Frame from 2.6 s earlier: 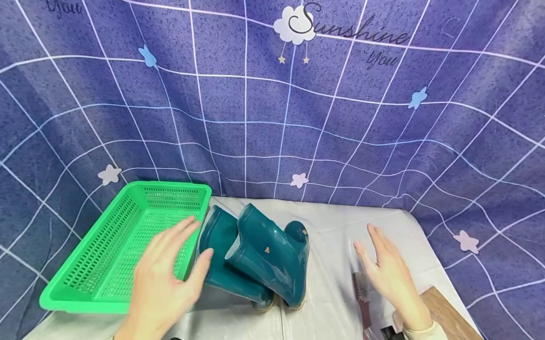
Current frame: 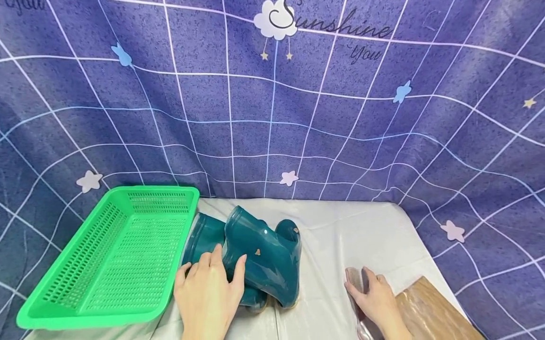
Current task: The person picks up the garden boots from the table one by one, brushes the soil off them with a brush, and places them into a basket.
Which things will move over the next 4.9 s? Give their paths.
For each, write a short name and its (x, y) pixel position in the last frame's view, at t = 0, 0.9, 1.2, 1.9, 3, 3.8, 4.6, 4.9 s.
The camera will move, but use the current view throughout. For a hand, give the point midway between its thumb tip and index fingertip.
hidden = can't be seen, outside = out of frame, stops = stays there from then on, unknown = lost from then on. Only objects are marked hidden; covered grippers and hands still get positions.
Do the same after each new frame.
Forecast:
teal rubber boot: (207, 242) (206, 239) (206, 238) (202, 255) (194, 262) stops
pink scrub brush: (357, 294) (351, 289) (354, 283) (346, 275) (300, 256) (275, 258) (277, 255) (273, 257)
left hand: (226, 253) (226, 253) (227, 252) (232, 241) (234, 239) (241, 236) (235, 237) (240, 239)
right hand: (350, 276) (347, 297) (345, 293) (334, 277) (297, 263) (277, 265) stops

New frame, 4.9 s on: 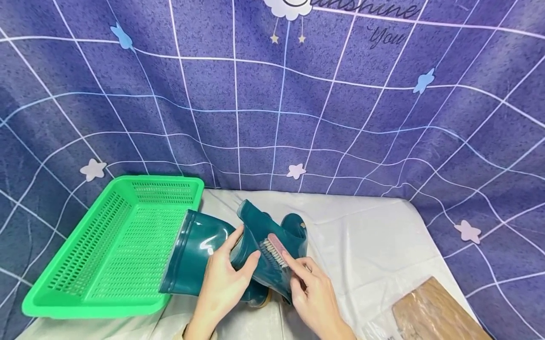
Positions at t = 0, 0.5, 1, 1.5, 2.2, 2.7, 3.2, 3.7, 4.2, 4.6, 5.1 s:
pink scrub brush: (279, 255) (277, 255) (281, 253) (285, 255) (285, 255) (286, 256) (285, 257) (284, 260) (288, 259) (296, 260) (310, 253)
right hand: (283, 263) (281, 262) (284, 262) (288, 263) (289, 264) (288, 265) (288, 266) (289, 270) (291, 269) (298, 270) (312, 261)

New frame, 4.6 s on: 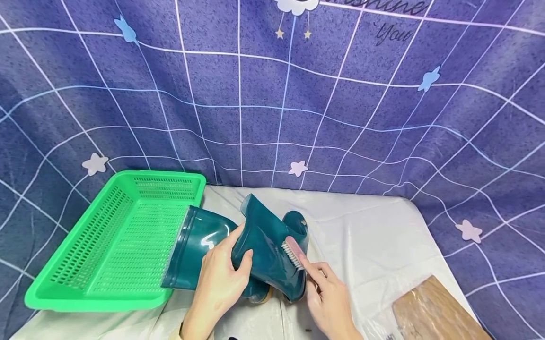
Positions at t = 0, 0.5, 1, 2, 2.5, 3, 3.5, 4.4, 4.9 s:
pink scrub brush: (298, 257) (312, 250) (320, 244) (320, 236) (321, 237) (320, 236) (315, 234) stops
right hand: (300, 267) (313, 258) (319, 247) (319, 238) (318, 240) (317, 237) (315, 236) stops

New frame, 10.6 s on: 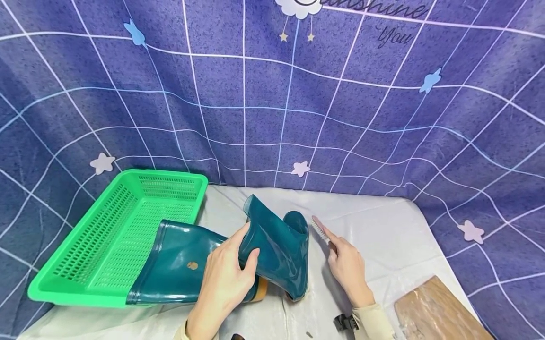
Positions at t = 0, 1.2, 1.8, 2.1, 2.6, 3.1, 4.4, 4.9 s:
teal rubber boot: (275, 247) (293, 243) (297, 240) (304, 240) (315, 248) (323, 240) (321, 222) (312, 226)
pink scrub brush: (324, 230) (334, 226) (349, 223) (351, 222) (361, 220) (364, 243) (370, 254) (370, 257)
left hand: (250, 236) (276, 223) (276, 216) (277, 213) (283, 207) (293, 194) (296, 205) (310, 232)
right hand: (323, 238) (335, 233) (349, 228) (351, 227) (361, 226) (350, 239) (346, 252) (343, 254)

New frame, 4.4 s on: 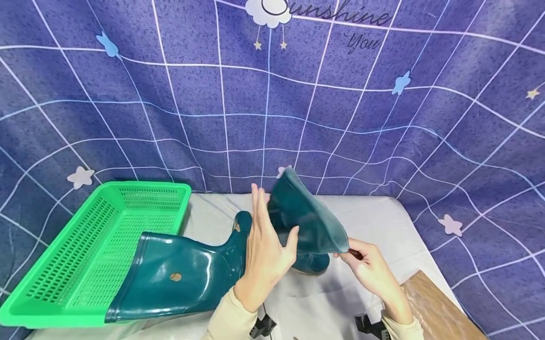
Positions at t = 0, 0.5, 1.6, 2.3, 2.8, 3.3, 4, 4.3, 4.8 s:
teal rubber boot: (303, 225) (295, 229) (287, 230) (272, 238) (265, 245) (260, 247) stops
pink scrub brush: (353, 253) (352, 256) (324, 237) (325, 232) (309, 233) (286, 234) (276, 231) stops
left hand: (277, 209) (293, 235) (282, 233) (236, 220) (239, 224) (230, 230) (227, 229) (227, 230) (232, 230)
right hand: (330, 253) (326, 255) (322, 242) (323, 240) (307, 239) (284, 238) (275, 239) stops

